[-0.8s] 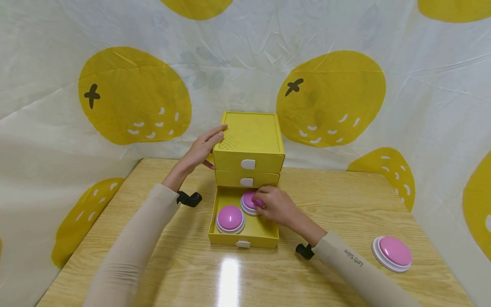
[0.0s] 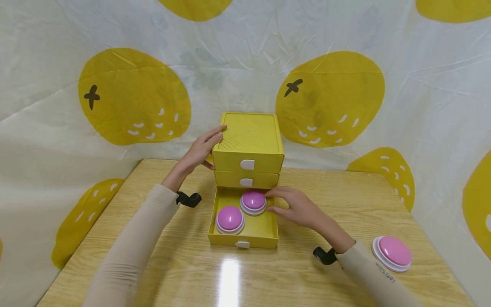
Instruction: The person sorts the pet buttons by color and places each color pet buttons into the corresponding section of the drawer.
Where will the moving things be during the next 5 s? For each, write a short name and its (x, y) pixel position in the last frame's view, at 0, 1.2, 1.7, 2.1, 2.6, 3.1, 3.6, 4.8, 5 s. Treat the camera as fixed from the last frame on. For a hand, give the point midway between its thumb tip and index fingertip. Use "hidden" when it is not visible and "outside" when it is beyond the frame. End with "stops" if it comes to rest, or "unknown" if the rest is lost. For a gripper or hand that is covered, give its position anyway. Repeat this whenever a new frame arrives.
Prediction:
pink pet button with white base: (393, 252) (393, 252) (391, 252) (391, 252) (383, 247) (354, 228) (322, 210) (261, 211) (260, 213)
right hand: (272, 205) (373, 225) (386, 245) (389, 249) (382, 244) (353, 228) (321, 210) (261, 212) (258, 215)

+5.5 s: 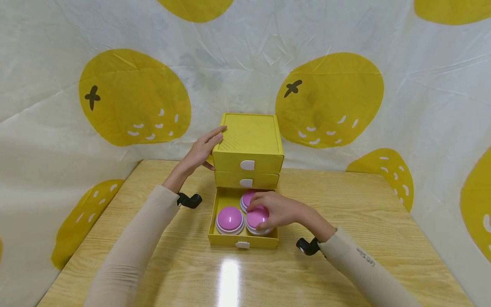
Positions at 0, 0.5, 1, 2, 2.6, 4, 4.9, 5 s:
right hand: (257, 222) (255, 225) (256, 226) (258, 226) (260, 226) (261, 227) (251, 246) (251, 249)

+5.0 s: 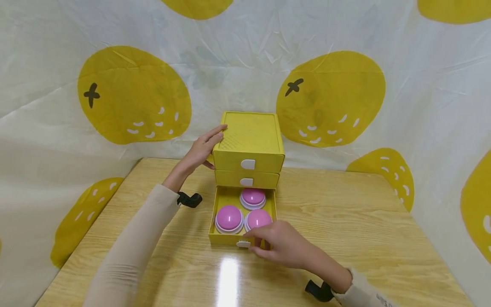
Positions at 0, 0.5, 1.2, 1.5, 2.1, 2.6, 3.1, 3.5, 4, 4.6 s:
yellow drawer with white tab: (244, 221) (244, 221) (245, 221) (244, 221) (244, 221) (243, 221) (244, 219) (244, 217) (244, 212) (244, 206)
right hand: (252, 248) (251, 249) (248, 250) (246, 252) (248, 249) (248, 247) (249, 245) (249, 240) (246, 231) (246, 221)

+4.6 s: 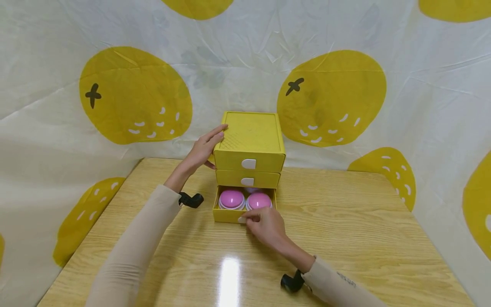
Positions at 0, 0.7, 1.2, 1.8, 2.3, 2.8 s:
yellow drawer with white tab: (245, 206) (245, 201) (246, 197) stops
right hand: (247, 221) (248, 212) (248, 203) (250, 197) stops

